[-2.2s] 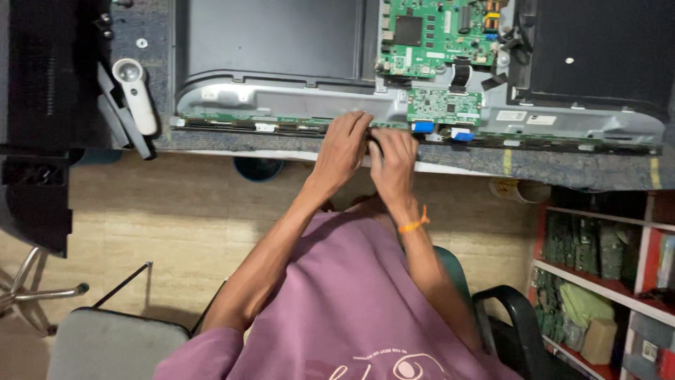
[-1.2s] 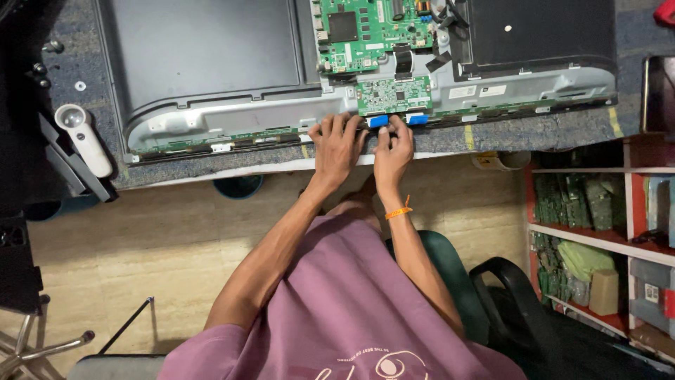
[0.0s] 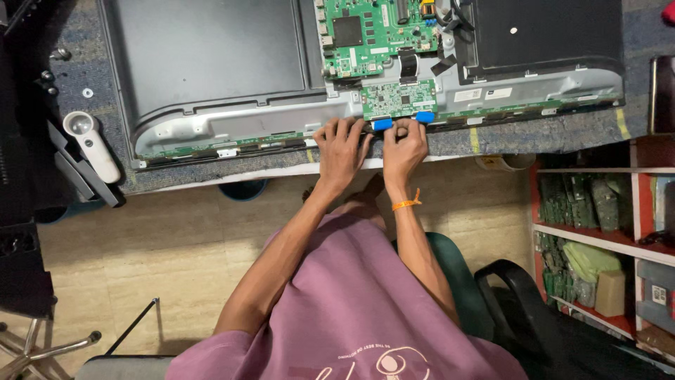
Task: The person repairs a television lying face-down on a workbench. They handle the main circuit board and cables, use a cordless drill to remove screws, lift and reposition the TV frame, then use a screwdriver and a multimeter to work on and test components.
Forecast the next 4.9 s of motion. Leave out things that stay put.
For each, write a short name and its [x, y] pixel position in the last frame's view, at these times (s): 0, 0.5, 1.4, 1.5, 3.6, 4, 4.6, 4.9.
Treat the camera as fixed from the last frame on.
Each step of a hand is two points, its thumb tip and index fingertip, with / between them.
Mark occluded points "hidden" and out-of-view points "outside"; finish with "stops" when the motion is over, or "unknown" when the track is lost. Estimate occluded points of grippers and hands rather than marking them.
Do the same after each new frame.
long narrow green circuit strip: [250, 145] [250, 145] [250, 145] [250, 145] [256, 125] [257, 125] [262, 141] [259, 146]
left hand: [369, 137]/[361, 119] [371, 137]/[364, 119] [371, 136]/[365, 119] [371, 137]/[365, 119] [236, 118]/[213, 117] [231, 116]/[215, 116] [232, 169]/[211, 151] [233, 175]/[211, 156]

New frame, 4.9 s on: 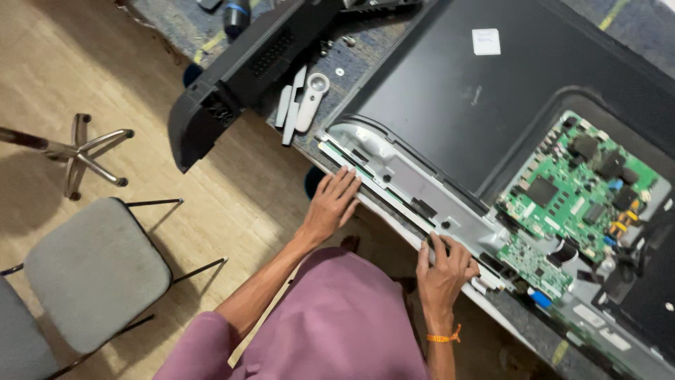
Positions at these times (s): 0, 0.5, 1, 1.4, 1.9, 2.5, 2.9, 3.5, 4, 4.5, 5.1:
left hand: [356, 201]/[359, 178] [352, 202]/[355, 181] [354, 203]/[354, 182] [344, 211]/[339, 200] [246, 272]/[249, 280] [108, 203]/[111, 207] [109, 106]/[113, 110] outside outside outside outside
right hand: [423, 244]/[433, 233] [421, 255]/[429, 245] [430, 252]/[439, 242] [432, 244]/[437, 234] [315, 211]/[309, 203] [47, 150]/[42, 141] [81, 33]/[87, 27] outside outside outside outside

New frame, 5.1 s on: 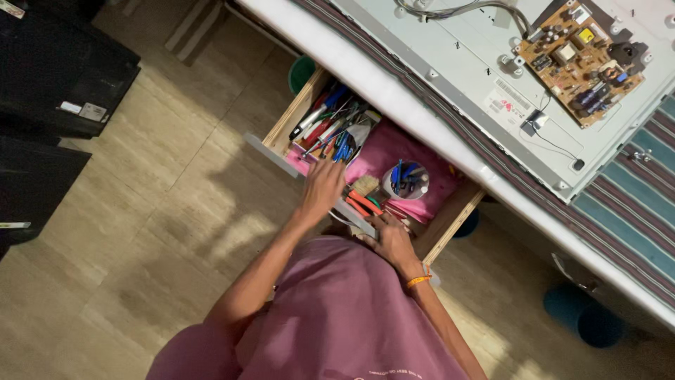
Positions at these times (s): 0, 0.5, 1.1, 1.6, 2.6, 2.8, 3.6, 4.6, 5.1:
red-handled screwdriver: [319, 129] [314, 124] [351, 151] outside outside outside outside outside outside
wooden tool drawer with grey front: [361, 172] [360, 172] [376, 165] [462, 195] hidden hidden hidden hidden hidden
left hand: [343, 177]/[342, 172] [315, 140]/[313, 134] [324, 162]/[309, 155] [524, 321]/[536, 311] outside outside outside outside outside
right hand: [361, 237]/[367, 218] [360, 248]/[362, 225] [366, 222]/[374, 203] [510, 316]/[559, 306] outside outside outside outside outside

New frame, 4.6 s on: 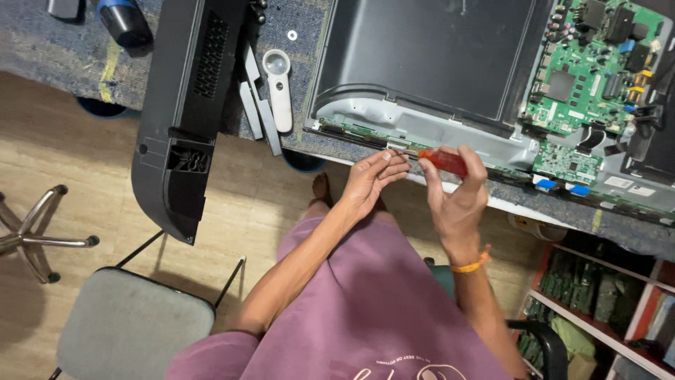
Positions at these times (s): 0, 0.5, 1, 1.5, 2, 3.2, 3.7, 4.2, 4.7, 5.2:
red-handled screwdriver: [435, 158] [411, 146] [411, 145] [413, 140] [397, 146] [397, 144] [393, 128] [486, 160] [603, 203] [623, 235]
left hand: [386, 156]/[397, 155] [387, 151]/[390, 130] [403, 149]/[411, 136] [398, 149]/[405, 135] [397, 147]/[388, 140] [392, 150]/[396, 140] [389, 143]/[389, 126] [386, 145]/[399, 149] [425, 171]/[434, 176] [462, 175]/[458, 187]
right hand: [425, 161]/[461, 147] [426, 155]/[417, 145] [422, 152]/[427, 142] [419, 158]/[412, 153] [420, 167]/[413, 148] [412, 149]/[412, 137] [394, 144]/[414, 115] [493, 169]/[519, 153] [632, 212]/outside [643, 240]/outside

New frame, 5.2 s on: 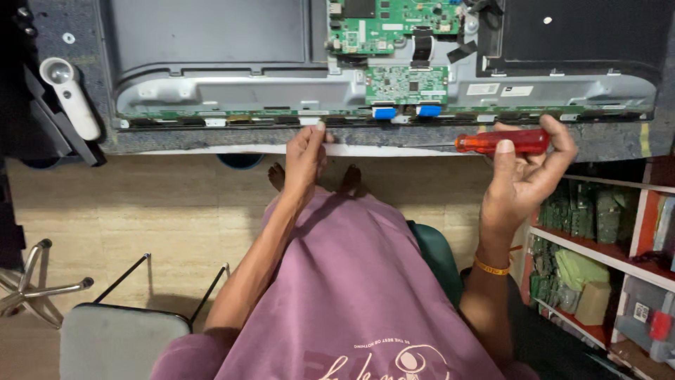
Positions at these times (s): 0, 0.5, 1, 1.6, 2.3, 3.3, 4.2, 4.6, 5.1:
red-handled screwdriver: [483, 144] [462, 120] [442, 119] [431, 121] [432, 94] [438, 89] [422, 104] stops
left hand: [322, 127]/[329, 141] [372, 147]/[369, 152] [367, 148]/[366, 153] [393, 118]/[393, 112] [409, 114]/[412, 100] [416, 108]/[419, 97] [410, 112]/[415, 106] [415, 110]/[416, 101] [417, 108]/[418, 100]
right hand: [504, 143]/[542, 126] [470, 124]/[506, 99] [451, 125]/[460, 103] [430, 129]/[423, 110] [444, 100]/[441, 98] [435, 112]/[429, 89] [426, 132]/[405, 121] [431, 114]/[432, 98] [431, 116]/[429, 104]

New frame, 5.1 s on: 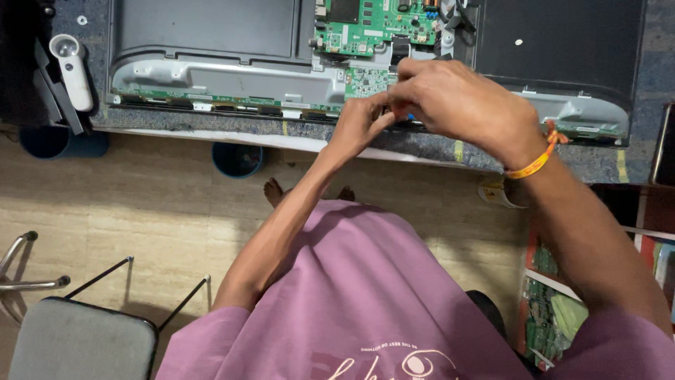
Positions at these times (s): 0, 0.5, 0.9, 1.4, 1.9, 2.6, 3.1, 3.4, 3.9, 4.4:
red-handled screwdriver: [400, 107] [404, 105] [399, 97] [401, 97] [416, 101] [566, 154] [634, 141] [629, 133] [634, 124] [632, 125]
left hand: [397, 115]/[398, 107] [398, 118]/[399, 109] [395, 116]/[393, 109] [395, 117]/[396, 104] [390, 118]/[379, 113] [400, 145]/[397, 170] [460, 148]/[465, 165] [469, 156]/[479, 149] [479, 160]/[494, 151] [487, 154]/[493, 149]
right hand: [399, 110]/[399, 100] [404, 117]/[383, 101] [385, 102]/[410, 89] [384, 101]/[396, 74] [407, 117]/[412, 89] [567, 156]/[623, 150] [629, 138]/outside [621, 131]/[673, 110] [627, 117]/outside [618, 119]/[671, 104]

